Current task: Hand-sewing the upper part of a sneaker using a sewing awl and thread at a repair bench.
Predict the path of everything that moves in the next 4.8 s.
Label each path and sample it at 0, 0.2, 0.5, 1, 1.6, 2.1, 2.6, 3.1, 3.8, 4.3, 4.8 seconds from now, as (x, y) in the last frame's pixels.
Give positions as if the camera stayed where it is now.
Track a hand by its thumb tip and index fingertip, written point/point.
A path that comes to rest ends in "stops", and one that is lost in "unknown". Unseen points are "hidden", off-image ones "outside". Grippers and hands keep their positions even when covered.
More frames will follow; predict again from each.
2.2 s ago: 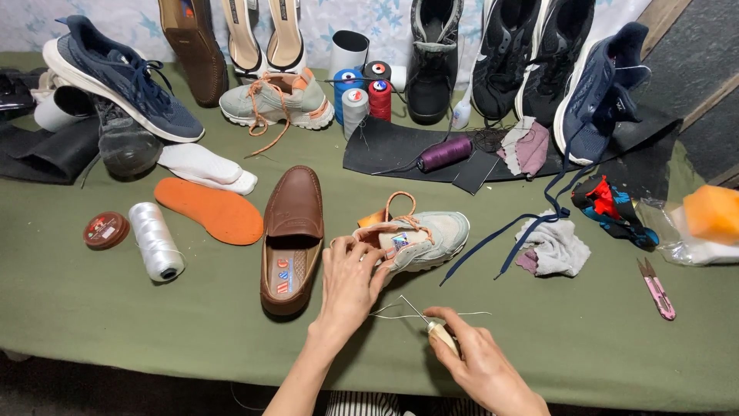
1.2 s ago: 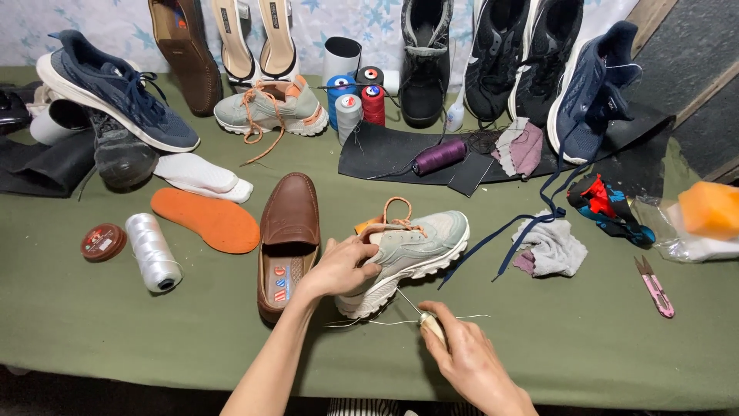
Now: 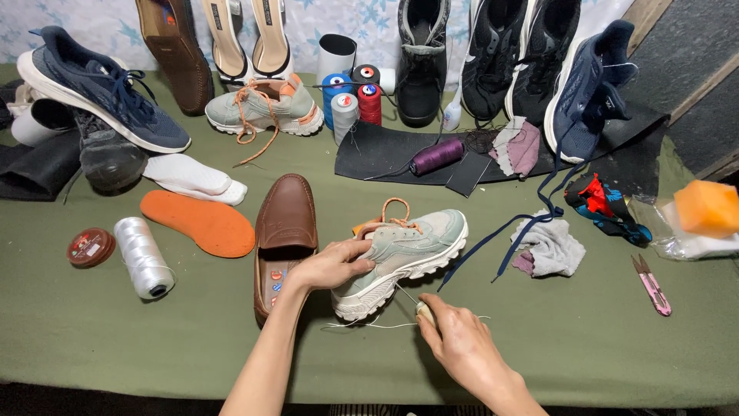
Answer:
wooden-handled sewing awl: (424, 310) (425, 309) (424, 309) (423, 309) (421, 309) (422, 300) (423, 297) (423, 300) (425, 290) stops
left hand: (370, 263)/(356, 264) (370, 263)/(353, 263) (371, 263)/(352, 263) (371, 263)/(355, 265) (372, 263)/(362, 267) (371, 262)/(355, 265) (372, 262)/(357, 265) (372, 264)/(352, 263) (372, 266)/(388, 253) (374, 266)/(386, 258) (375, 269)/(379, 262)
right hand: (420, 317)/(421, 302) (421, 315)/(421, 303) (420, 315)/(421, 304) (420, 314)/(421, 304) (416, 316)/(422, 306) (417, 304)/(427, 307) (419, 289)/(414, 310) (414, 308)/(426, 308) (419, 279)/(416, 299) (419, 298)/(424, 302) (419, 284)/(420, 304)

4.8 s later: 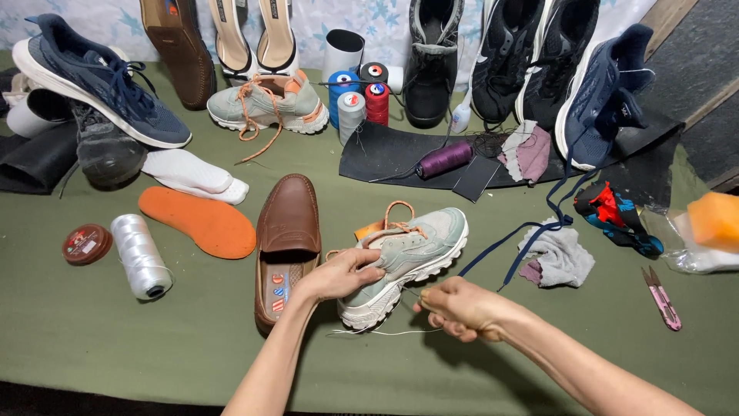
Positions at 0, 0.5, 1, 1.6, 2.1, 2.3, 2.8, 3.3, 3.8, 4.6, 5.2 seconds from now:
wooden-handled sewing awl: (430, 302) (431, 301) (425, 312) (427, 323) (426, 324) (426, 326) (422, 328) (454, 375) (455, 376) (462, 375) (459, 382)
left hand: (377, 274)/(381, 266) (381, 273)/(363, 275) (384, 281)/(364, 281) (386, 284)/(385, 280) (390, 313)/(386, 285) (389, 308)/(386, 290) (387, 296)/(365, 289) (383, 276)/(363, 278) (382, 276)/(367, 276) (409, 316)/(403, 320) (406, 318)/(404, 316)
right hand: (423, 292)/(423, 312) (420, 297)/(429, 315) (419, 313)/(436, 323) (426, 319)/(417, 333) (423, 326)/(421, 333) (422, 328)/(421, 335) (416, 338)/(426, 336) (457, 372)/(432, 374) (454, 375)/(433, 375) (460, 376)/(441, 374) (460, 383)/(437, 379)

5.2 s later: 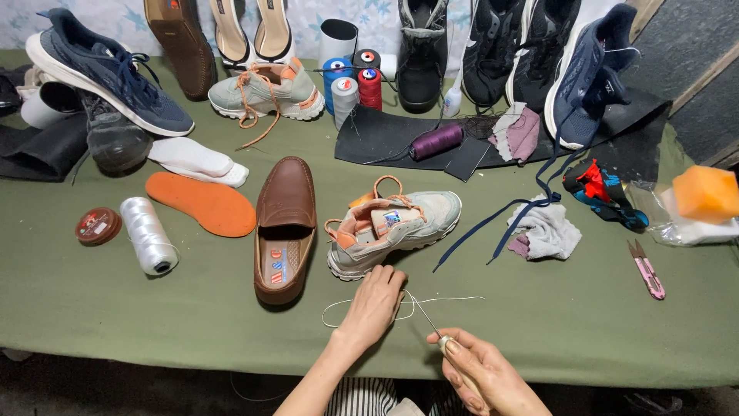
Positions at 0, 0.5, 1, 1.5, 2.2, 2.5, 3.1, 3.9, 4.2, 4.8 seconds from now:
wooden-handled sewing awl: (446, 343) (445, 342) (436, 339) (435, 330) (436, 329) (434, 329) (433, 325) (427, 320) (426, 319) (429, 328)
left hand: (398, 290)/(397, 288) (400, 285)/(396, 290) (397, 287)/(394, 289) (395, 293)/(393, 297) (398, 301)/(390, 295) (400, 301)/(401, 296) (406, 300)/(409, 298) (377, 287)/(377, 276) (392, 285)/(382, 279) (402, 305)/(402, 303)
right hand: (446, 343)/(426, 342) (449, 342)/(426, 341) (436, 337)/(417, 338) (434, 330)/(415, 329) (436, 330)/(415, 328) (436, 329)/(415, 329) (433, 326)/(411, 317) (426, 318)/(413, 331) (424, 318)/(412, 332) (433, 327)/(409, 336)

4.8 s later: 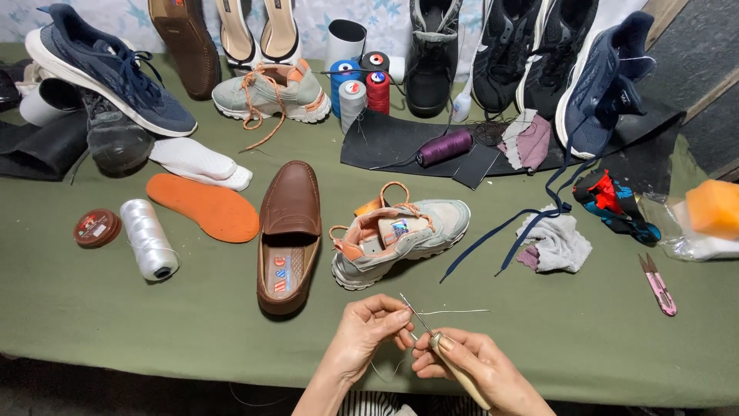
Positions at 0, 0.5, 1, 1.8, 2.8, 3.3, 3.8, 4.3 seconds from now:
left hand: (409, 316)/(409, 314) (399, 305)/(401, 305) (399, 310)/(400, 307) (398, 306)/(396, 303) (404, 315)/(405, 310) (411, 319)/(413, 318) (416, 327)/(418, 329) (419, 341)/(424, 334)
right hand: (442, 341)/(416, 349) (440, 344)/(412, 345) (440, 344)/(410, 354) (434, 350)/(414, 343) (435, 345)/(411, 346) (433, 345)/(410, 347) (429, 350)/(408, 350) (434, 341)/(411, 341)

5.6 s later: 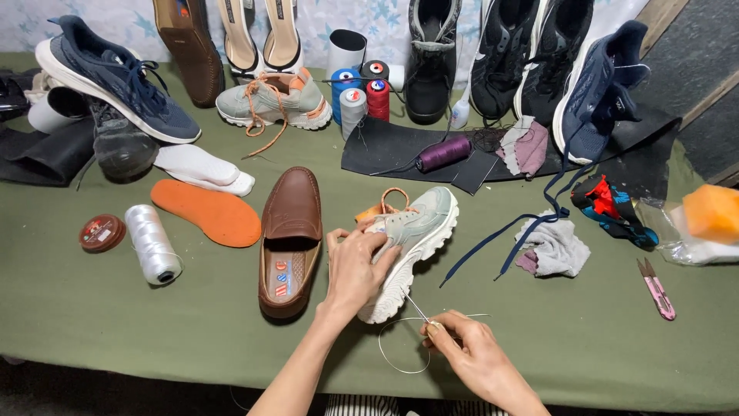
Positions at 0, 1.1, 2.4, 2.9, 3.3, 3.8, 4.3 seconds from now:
grey-green sneaker with orange laces: (404, 246) (400, 251) (406, 260) stops
wooden-handled sewing awl: (433, 326) (435, 306) (435, 299) stops
length of white thread: (405, 337) (409, 329) (412, 326) stops
left hand: (397, 248)/(375, 263) (388, 261)/(351, 264) (389, 267)/(357, 269) stops
right hand: (431, 327)/(423, 341) (431, 305)/(460, 317) (431, 302)/(455, 315) (431, 290)/(432, 315) (438, 292)/(436, 317) (432, 292)/(434, 316) (433, 298)/(447, 319)

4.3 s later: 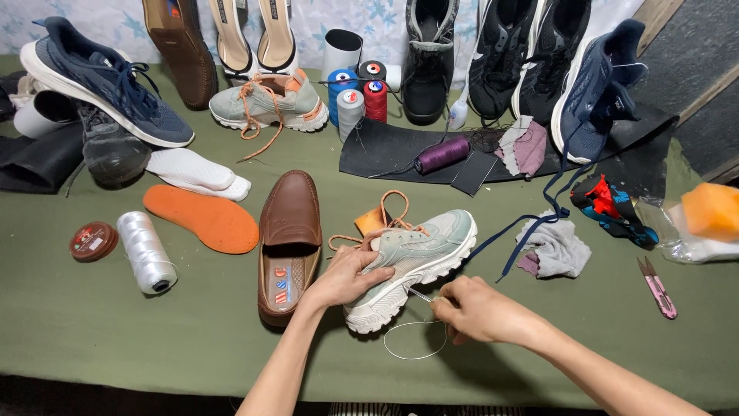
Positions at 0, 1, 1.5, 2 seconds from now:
wooden-handled sewing awl: (442, 303) (431, 288) (435, 290) (437, 293)
left hand: (394, 272)/(360, 270) (394, 266)/(365, 278) (398, 274)/(382, 285) (395, 268)/(362, 275)
right hand: (435, 303)/(450, 324) (447, 311)/(437, 307) (428, 293)/(442, 309) (426, 299)/(449, 312)

